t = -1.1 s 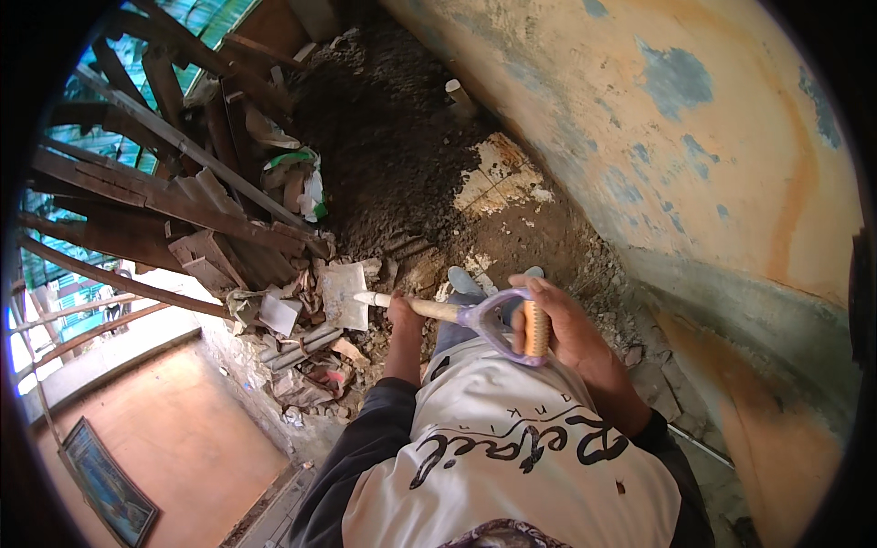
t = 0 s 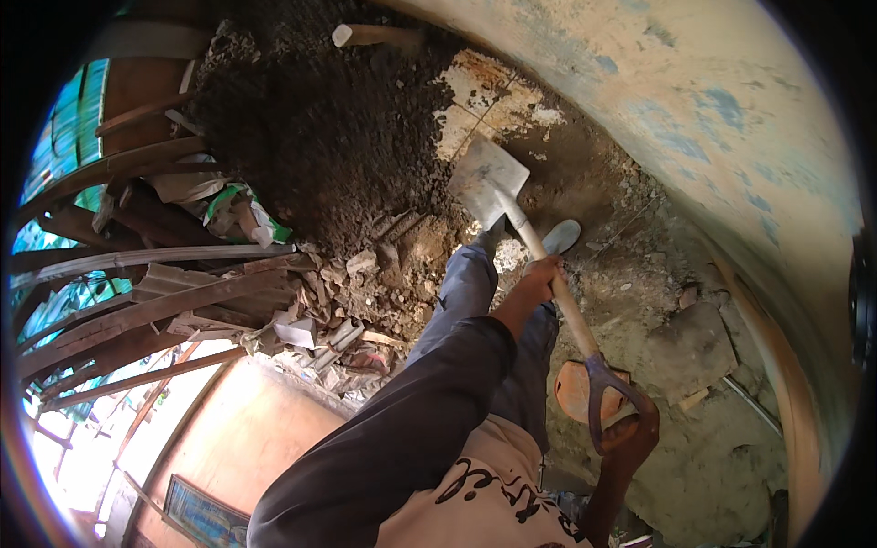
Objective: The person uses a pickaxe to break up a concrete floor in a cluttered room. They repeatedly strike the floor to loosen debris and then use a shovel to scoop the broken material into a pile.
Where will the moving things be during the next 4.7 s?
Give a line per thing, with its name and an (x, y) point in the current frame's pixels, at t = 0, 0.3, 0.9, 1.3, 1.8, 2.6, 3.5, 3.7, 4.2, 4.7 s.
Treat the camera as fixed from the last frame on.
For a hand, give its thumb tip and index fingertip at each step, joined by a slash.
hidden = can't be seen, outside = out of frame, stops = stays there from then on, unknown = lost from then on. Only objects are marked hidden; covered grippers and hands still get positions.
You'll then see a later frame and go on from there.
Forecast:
shovel with wooden shaft and purple grip: (548, 267) (562, 248) (511, 257) (466, 260) (551, 243) (509, 188) (452, 243) (458, 248) (414, 324) (373, 503)
left hand: (559, 256)/(559, 261) (583, 250)/(580, 257) (518, 245)/(517, 252) (474, 251)/(459, 257) (569, 247)/(568, 254) (503, 170)/(504, 174) (473, 227)/(475, 233) (482, 228)/(483, 230) (420, 287)/(426, 287) (382, 477)/(384, 477)
right hand: (631, 410)/(641, 398) (645, 403)/(656, 390) (625, 357)/(609, 363) (599, 355)/(579, 362) (656, 378)/(646, 382) (623, 250)/(614, 261) (649, 339)/(632, 356) (672, 336)/(651, 338) (542, 279)/(568, 300) (326, 524)/(339, 518)

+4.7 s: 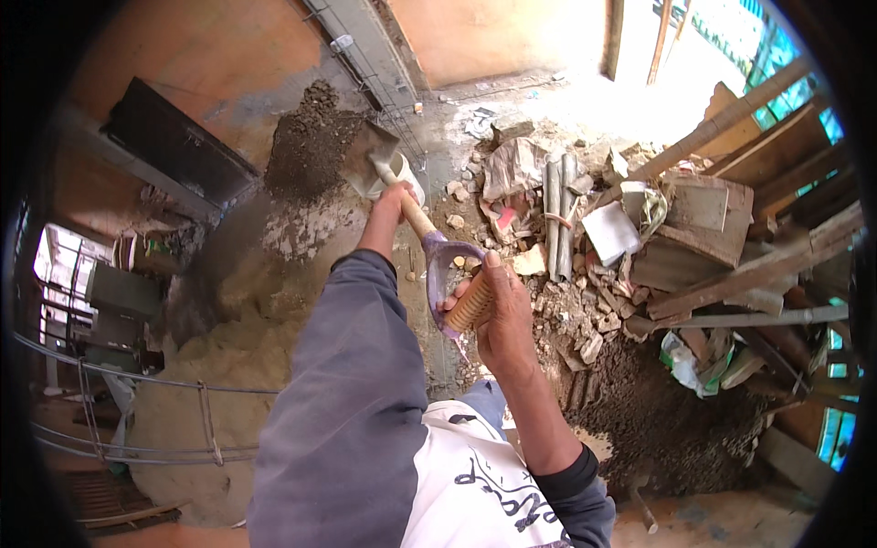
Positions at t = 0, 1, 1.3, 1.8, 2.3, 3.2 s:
shovel with wooden shaft and purple grip: (414, 214) (575, 455) (582, 527) (563, 538) (568, 536) (575, 520)
left hand: (411, 184)/(412, 191) (575, 436)/(567, 436) (681, 531)/(674, 535) unknown
right hand: (499, 261)/(480, 269) (560, 521)/(548, 523) (555, 532)/(544, 539) outside outside (589, 544)/(573, 545)

